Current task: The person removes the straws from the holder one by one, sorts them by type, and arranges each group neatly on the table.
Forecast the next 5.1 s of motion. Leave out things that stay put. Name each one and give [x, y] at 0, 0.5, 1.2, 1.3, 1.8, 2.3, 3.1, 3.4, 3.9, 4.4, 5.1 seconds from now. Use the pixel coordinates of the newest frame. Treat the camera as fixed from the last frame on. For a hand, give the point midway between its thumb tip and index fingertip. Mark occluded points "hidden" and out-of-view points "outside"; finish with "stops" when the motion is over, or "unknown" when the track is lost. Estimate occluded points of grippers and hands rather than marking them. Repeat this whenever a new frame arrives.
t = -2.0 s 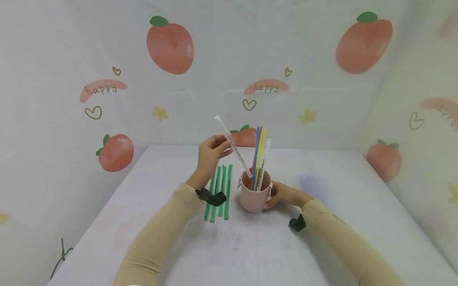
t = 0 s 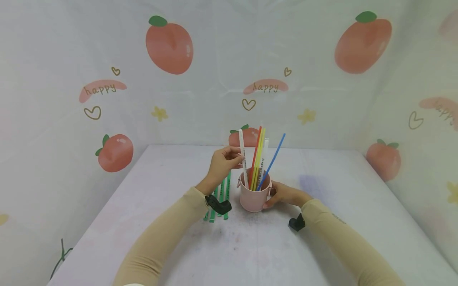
white paper-wrapped straw: [244, 162] [237, 154] [220, 154] [220, 158] [211, 174] [205, 187] [205, 191] stops
left hand: [242, 155] [230, 143] [213, 141] [212, 144] [207, 159] [203, 171] [203, 177] stops

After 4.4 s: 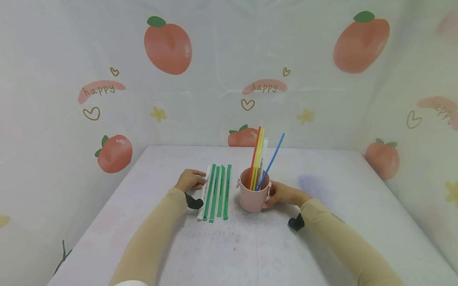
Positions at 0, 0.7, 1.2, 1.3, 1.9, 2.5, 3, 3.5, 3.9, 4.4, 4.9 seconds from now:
white paper-wrapped straw: [204, 192] [204, 192] [204, 192] [208, 174] stops
white paper-wrapped straw: [261, 167] [261, 167] [261, 167] [261, 167] [261, 167] [261, 167] [261, 167] [264, 167] [267, 168] [264, 162] [255, 158]
left hand: [203, 180] [203, 179] [202, 178] [202, 177] [222, 152] [255, 151] [261, 161] [264, 167] [266, 170] [263, 166] [253, 155]

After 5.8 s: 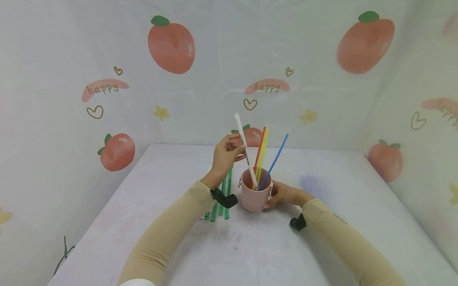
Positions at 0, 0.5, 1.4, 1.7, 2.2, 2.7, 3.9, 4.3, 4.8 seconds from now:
white paper-wrapped straw: [247, 151] [242, 143] [227, 143] [222, 152] [214, 168] [206, 180] [200, 189] stops
left hand: [242, 141] [236, 133] [221, 129] [217, 136] [210, 152] [203, 166] [199, 178] stops

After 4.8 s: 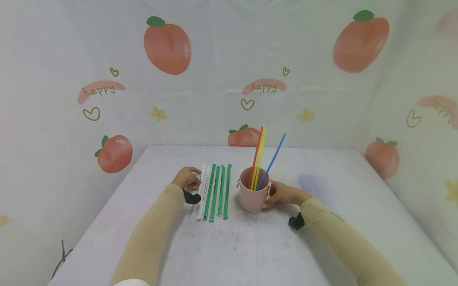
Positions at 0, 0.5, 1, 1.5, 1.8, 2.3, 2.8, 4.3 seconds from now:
left hand: [198, 179] [198, 179] [198, 179] [198, 179] [199, 171] [220, 154] [242, 154] [254, 162]

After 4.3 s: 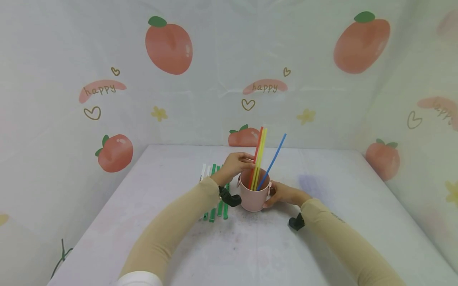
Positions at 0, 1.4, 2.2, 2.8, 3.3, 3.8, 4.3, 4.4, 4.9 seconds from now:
red straw: [255, 160] [239, 141] [219, 142] [209, 159] [206, 173] [199, 178] [195, 184] stops
left hand: [254, 162] [236, 134] [215, 136] [206, 152] [203, 164] [197, 170] [193, 176] stops

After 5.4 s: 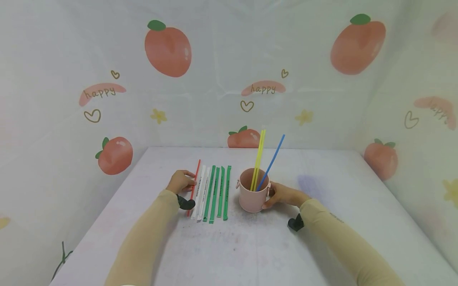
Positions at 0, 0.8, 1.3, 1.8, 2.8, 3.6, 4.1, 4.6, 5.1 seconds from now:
left hand: [192, 181] [191, 180] [191, 180] [191, 180] [204, 157] [257, 160] [264, 168] [266, 172] [267, 176]

